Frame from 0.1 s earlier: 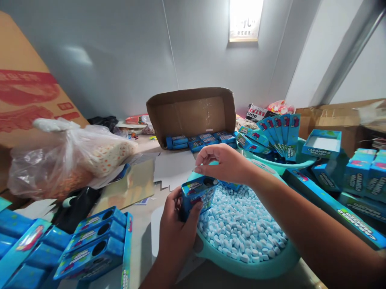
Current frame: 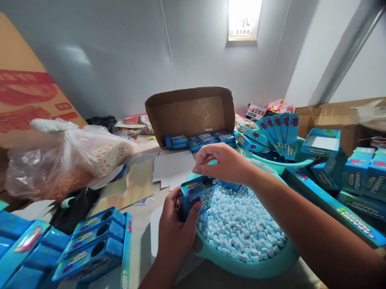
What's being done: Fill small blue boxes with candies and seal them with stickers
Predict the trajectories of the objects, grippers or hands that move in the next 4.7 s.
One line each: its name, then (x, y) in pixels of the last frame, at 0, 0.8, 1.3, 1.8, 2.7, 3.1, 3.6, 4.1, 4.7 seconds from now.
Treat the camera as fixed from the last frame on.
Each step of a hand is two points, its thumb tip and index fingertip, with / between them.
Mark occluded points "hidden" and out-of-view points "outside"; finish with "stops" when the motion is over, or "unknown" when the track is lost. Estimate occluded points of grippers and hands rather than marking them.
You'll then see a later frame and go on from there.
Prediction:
small blue candy box: (198, 195) (197, 194) (191, 193) (190, 191) (195, 192) stops
right hand: (192, 171)/(199, 170) (210, 166)/(211, 168) (200, 168)/(203, 170) (216, 207)/(208, 196) (191, 169)/(190, 167) (191, 172)/(189, 169) (197, 179)/(193, 175) (192, 171)/(195, 175) (199, 177)/(194, 173)

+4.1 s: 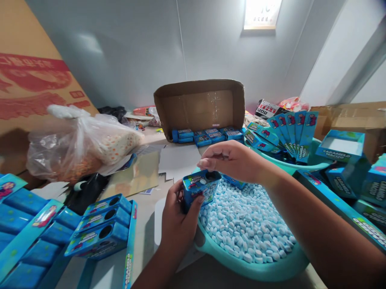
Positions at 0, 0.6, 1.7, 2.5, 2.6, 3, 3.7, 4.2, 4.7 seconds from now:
small blue candy box: (201, 188) (201, 189) (199, 187) (160, 205) (163, 208) (162, 211) stops
left hand: (199, 194)/(184, 180) (199, 194)/(185, 180) (198, 191)/(183, 177) (157, 206)/(159, 189) (160, 212)/(164, 192) (139, 183)/(140, 174) (126, 185)/(129, 178) (126, 187)/(127, 180) (126, 187)/(127, 182)
right hand: (199, 165)/(202, 169) (205, 172)/(201, 167) (207, 169)/(202, 167) (208, 218)/(200, 185) (209, 221)/(200, 189) (211, 217)/(203, 194) (215, 187)/(210, 185) (214, 185)/(212, 189) (212, 188)/(207, 189)

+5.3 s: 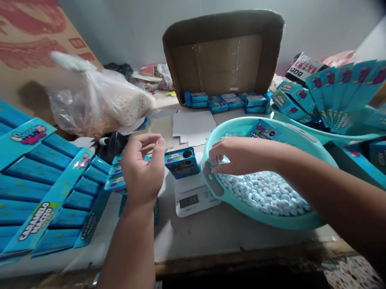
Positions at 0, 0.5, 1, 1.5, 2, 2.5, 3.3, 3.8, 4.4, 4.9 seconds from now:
left hand: (162, 140)/(160, 137) (168, 142)/(166, 139) (172, 144)/(170, 140) (182, 153)/(184, 142) (192, 161)/(195, 149) (192, 162)/(197, 151) (211, 179)/(224, 175) (215, 178)/(216, 184) (203, 172)/(197, 182) (193, 154)/(192, 148)

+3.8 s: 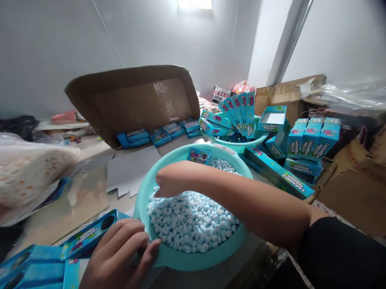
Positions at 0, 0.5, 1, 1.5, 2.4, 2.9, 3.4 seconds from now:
small blue candy box: (94, 245) (94, 245) (94, 245) (94, 245) (89, 249) outside outside
small blue candy box: (200, 157) (200, 157) (200, 157) (200, 157) (200, 157) (200, 157) (198, 173)
left hand: (150, 238)/(150, 248) (127, 244)/(118, 264) (117, 221)/(117, 211) (115, 227)/(109, 214) (87, 239)/(87, 226) outside/(33, 287) outside
right hand: (154, 199)/(166, 192) (160, 211)/(161, 193) (132, 265)/(132, 265) (134, 275)/(135, 286) (130, 280)/outside unknown

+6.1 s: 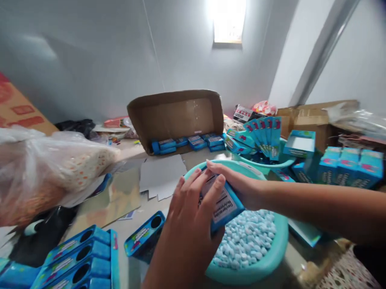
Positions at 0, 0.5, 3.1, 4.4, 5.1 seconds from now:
small blue candy box: (220, 201) (194, 191) (200, 187) (210, 197) (211, 197)
handful of pale blue candies: hidden hidden (210, 196) (228, 167) (228, 167)
left hand: (214, 219)/(219, 187) (204, 193)/(184, 181) (201, 193)/(196, 178) (217, 201)/(213, 183) (216, 201)/(212, 184)

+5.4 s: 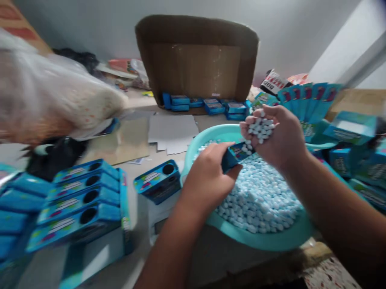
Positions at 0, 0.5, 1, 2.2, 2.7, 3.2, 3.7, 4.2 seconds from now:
small blue candy box: (237, 155) (242, 154) (226, 147) (223, 149) (216, 146) (216, 145) (218, 147) (233, 155)
handful of pale blue candies: (261, 128) (243, 141) hidden hidden hidden hidden hidden hidden
left hand: (238, 165)/(236, 145) (234, 167)/(235, 146) (228, 156)/(221, 138) (226, 155)/(215, 136) (223, 148)/(209, 130) (223, 148)/(209, 130) (224, 150)/(211, 131) (236, 160)/(232, 141)
right hand: (262, 107)/(260, 112) (246, 121)/(243, 126) (236, 124)/(234, 127) (239, 131)/(233, 121) (223, 196)/(216, 165) (218, 194)/(215, 176) (233, 150)/(235, 150) (252, 105)/(253, 111)

